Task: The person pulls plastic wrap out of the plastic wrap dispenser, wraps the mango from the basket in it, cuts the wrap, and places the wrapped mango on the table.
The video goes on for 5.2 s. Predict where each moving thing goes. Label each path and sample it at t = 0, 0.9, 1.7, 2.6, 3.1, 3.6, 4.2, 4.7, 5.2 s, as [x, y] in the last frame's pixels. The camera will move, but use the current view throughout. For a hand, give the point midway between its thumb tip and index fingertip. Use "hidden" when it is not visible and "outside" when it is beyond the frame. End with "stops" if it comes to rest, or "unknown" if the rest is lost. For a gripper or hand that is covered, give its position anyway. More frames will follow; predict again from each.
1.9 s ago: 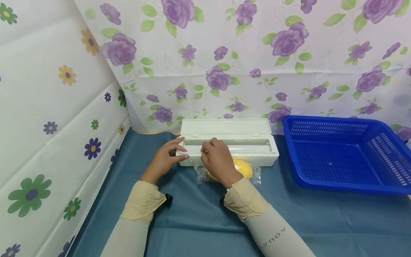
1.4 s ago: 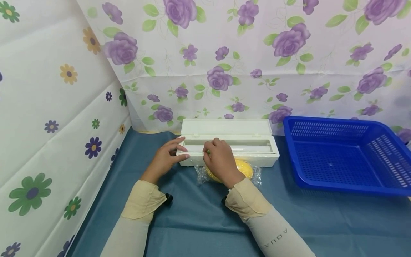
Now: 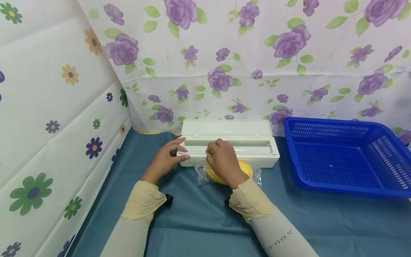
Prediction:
small green slide cutter: [211, 152] [214, 152] [215, 152] [217, 152] [218, 152] [219, 153] stops
right hand: [205, 152] [207, 152] [209, 152] [211, 152] [212, 152] [213, 152] stops

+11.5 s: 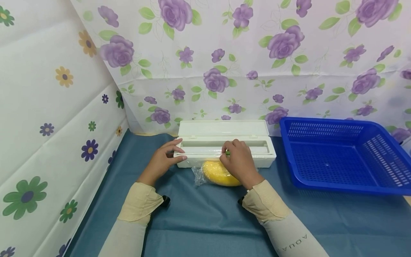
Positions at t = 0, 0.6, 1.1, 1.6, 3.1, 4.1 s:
small green slide cutter: [228, 153] [229, 153] [231, 153] [232, 153] [235, 153] [238, 153]
right hand: [222, 153] [223, 153] [225, 153] [226, 153] [227, 154] [231, 154]

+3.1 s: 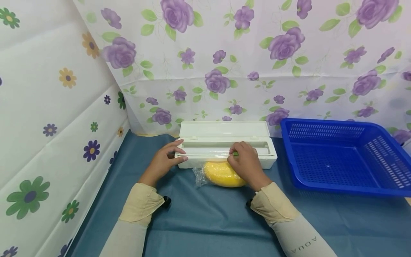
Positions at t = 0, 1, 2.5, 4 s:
small green slide cutter: [236, 154] [239, 153] [243, 154] [246, 153]
right hand: [228, 154] [232, 154] [235, 154] [238, 154]

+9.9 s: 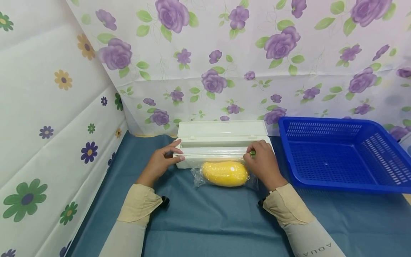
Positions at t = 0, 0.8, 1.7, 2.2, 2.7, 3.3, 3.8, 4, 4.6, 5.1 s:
small green slide cutter: [252, 153] [255, 153] [258, 153] [259, 153] [261, 153] stops
right hand: [245, 153] [248, 153] [250, 153] [251, 153] [253, 153] stops

